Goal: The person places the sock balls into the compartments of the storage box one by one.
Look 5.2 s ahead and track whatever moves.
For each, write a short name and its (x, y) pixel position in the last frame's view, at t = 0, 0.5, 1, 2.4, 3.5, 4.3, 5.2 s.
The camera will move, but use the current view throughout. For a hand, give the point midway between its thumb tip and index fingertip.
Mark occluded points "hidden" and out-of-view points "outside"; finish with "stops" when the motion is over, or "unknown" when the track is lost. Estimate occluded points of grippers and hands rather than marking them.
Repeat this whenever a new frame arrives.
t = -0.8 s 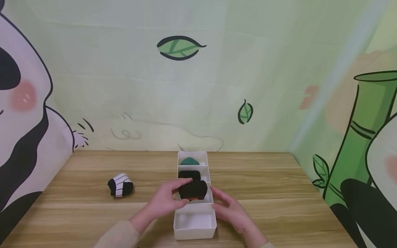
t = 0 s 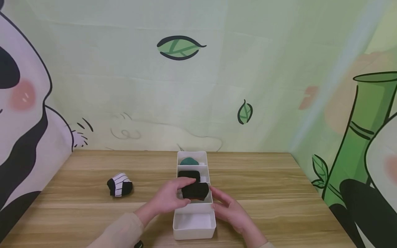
left hand: (191, 185) (192, 186) (190, 184) (148, 166) (133, 174) (131, 179) (130, 180)

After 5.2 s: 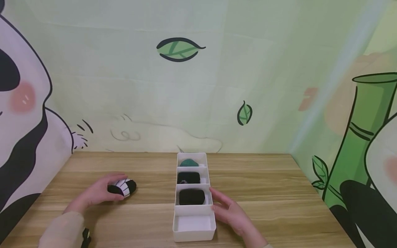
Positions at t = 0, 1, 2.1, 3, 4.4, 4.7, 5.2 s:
black and white striped sock ball: (123, 188) (126, 190) (139, 188) (152, 188) (181, 196) (187, 205) (193, 212)
left hand: (130, 182) (130, 183) (142, 182) (154, 181) (180, 190) (187, 196) (192, 204)

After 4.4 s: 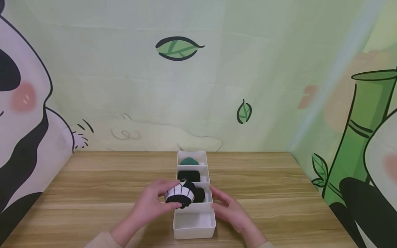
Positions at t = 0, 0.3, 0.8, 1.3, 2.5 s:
black and white striped sock ball: (181, 194) (187, 203) (193, 210) (195, 214) (194, 219)
left hand: (180, 188) (187, 194) (192, 202) (195, 206) (190, 200)

